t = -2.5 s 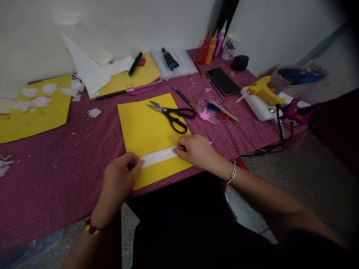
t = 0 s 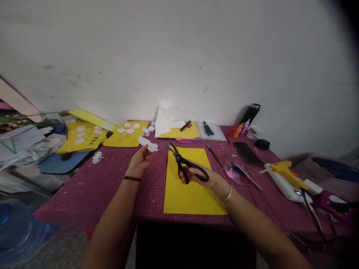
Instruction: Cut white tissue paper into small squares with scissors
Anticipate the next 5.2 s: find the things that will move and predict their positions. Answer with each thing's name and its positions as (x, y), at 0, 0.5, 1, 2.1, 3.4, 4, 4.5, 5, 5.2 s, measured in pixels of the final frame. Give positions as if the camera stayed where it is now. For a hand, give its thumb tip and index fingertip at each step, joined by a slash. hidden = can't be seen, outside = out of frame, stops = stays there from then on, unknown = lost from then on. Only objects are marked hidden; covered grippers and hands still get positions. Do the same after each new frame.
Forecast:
white tissue paper strip: (148, 144) (149, 143) (149, 143) (157, 145) (162, 149) (160, 145) (156, 145) stops
left hand: (150, 146)/(148, 145) (153, 145)/(150, 146) (151, 145)/(150, 146) (158, 147)/(157, 147) (162, 150)/(162, 148) (162, 150)/(160, 146) (164, 154)/(164, 149) (163, 156)/(164, 146) (163, 158)/(164, 147)
right hand: (189, 172)/(181, 166) (188, 176)/(179, 175) (188, 174)/(178, 173) (191, 172)/(178, 171) (190, 171)/(178, 172) (190, 170)/(179, 171) (190, 171)/(178, 173) (189, 171)/(178, 175) (191, 172)/(177, 175)

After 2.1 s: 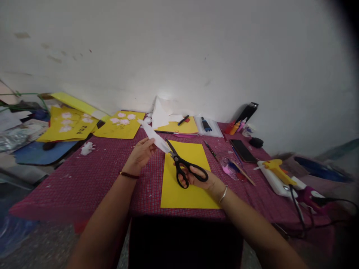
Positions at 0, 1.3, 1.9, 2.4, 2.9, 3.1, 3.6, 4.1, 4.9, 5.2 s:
white tissue paper strip: (155, 138) (161, 143) (158, 138) (154, 139) (154, 140) (156, 141) (154, 140) (162, 148) stops
left hand: (156, 140)/(155, 140) (161, 144)/(160, 142) (160, 144)/(158, 140) (163, 149)/(162, 142) (161, 151)/(162, 140) (162, 152)/(163, 140) (162, 153)/(164, 143) (168, 159)/(167, 156) (160, 142)/(158, 146) (162, 144)/(161, 146)

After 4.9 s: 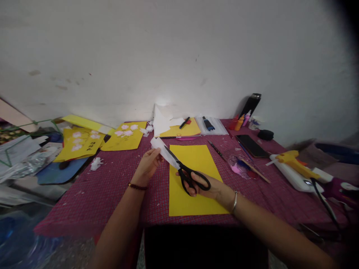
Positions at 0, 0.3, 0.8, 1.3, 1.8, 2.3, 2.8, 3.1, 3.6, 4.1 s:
black-handled scissors: (185, 170) (185, 170) (185, 168) (184, 169) (183, 169) (191, 159) (195, 164) (195, 165) (197, 170) (197, 170)
white tissue paper strip: (164, 152) (166, 154) (170, 158) (169, 159) (170, 157) (172, 162) (163, 160) (158, 167) (168, 170) (174, 175)
left hand: (161, 149)/(160, 154) (163, 151)/(163, 153) (172, 157)/(171, 158) (174, 160)/(172, 164) (175, 160)/(172, 164) (173, 162)/(172, 159) (164, 153)/(163, 149) (164, 149)/(169, 155) (175, 155)/(179, 165) (181, 159)/(185, 172)
right hand: (192, 173)/(179, 177) (193, 172)/(180, 177) (194, 170)/(183, 174) (193, 171)/(182, 174) (191, 170)/(183, 176) (195, 164)/(188, 167) (200, 171)/(195, 160) (200, 171)/(195, 161) (187, 156)/(185, 153) (183, 167)/(182, 164)

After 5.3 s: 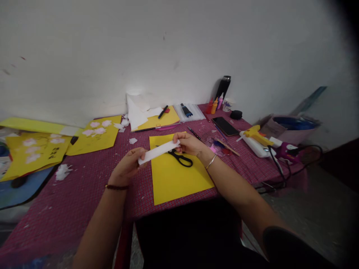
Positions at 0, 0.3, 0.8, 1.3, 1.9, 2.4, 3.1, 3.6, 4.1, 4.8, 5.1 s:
black-handled scissors: (176, 155) (176, 155) (176, 155) (176, 155) (174, 154) (175, 151) (157, 167) (156, 163) (159, 157) stops
white tissue paper strip: (159, 151) (163, 145) (161, 146) (152, 146) (116, 144) (113, 144) (122, 145) (126, 143) (128, 144) (129, 145) (132, 146)
left hand: (146, 151)/(142, 159) (139, 142)/(137, 151) (149, 151)/(170, 152) (145, 143)/(150, 143) (121, 144)/(115, 145) (114, 142)/(112, 145) (122, 143)/(120, 143) (127, 142)/(124, 141) (133, 146)/(129, 141) (136, 148)/(134, 139) (143, 150)/(139, 140)
right hand: (174, 141)/(175, 142) (176, 140)/(174, 139) (168, 145)/(165, 143) (170, 148)/(165, 147) (179, 159)/(174, 148) (183, 155)/(176, 144) (170, 166)/(157, 166) (169, 160)/(161, 166) (171, 153)/(159, 159) (169, 157)/(158, 164) (168, 156)/(158, 163)

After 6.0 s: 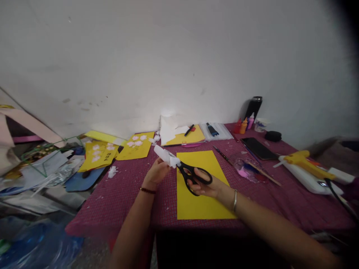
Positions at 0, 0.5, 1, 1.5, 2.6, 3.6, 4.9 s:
black-handled scissors: (186, 169) (186, 171) (185, 172) (185, 170) (193, 159) (189, 164) (195, 181)
left hand: (168, 161)/(170, 154) (164, 155)/(163, 153) (165, 155)/(165, 155) (169, 158)/(169, 158) (165, 156)/(163, 156) (154, 155)/(154, 153) (165, 149)/(163, 150)
right hand: (195, 169)/(185, 173) (196, 169)/(185, 174) (195, 171)/(183, 175) (195, 170)/(184, 174) (202, 161)/(192, 164) (196, 167)/(192, 173) (192, 171)/(190, 154)

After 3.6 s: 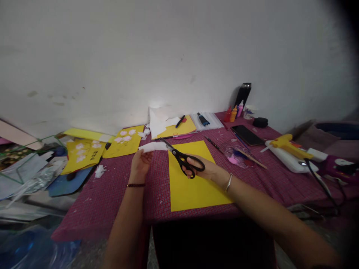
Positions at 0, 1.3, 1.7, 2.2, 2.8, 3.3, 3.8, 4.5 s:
black-handled scissors: (179, 156) (186, 173) (186, 173) (186, 173) (186, 173) (186, 173) (186, 173) (182, 171)
white tissue paper strip: (154, 146) (158, 146) (186, 147) (185, 157) (176, 150) (190, 151) (187, 160) (148, 149)
left hand: (144, 149)/(144, 148) (154, 142)/(152, 144) (181, 138)/(179, 139) (188, 156)/(185, 147) (180, 155)/(176, 153) (190, 163)/(189, 153) (192, 161)/(191, 158) (150, 152)/(148, 151)
right hand: (187, 159)/(183, 165) (183, 163)/(181, 146) (187, 158)/(183, 144) (188, 152)/(186, 149) (192, 150)/(189, 148) (189, 150)/(187, 150) (192, 150)/(187, 147) (192, 178)/(183, 169)

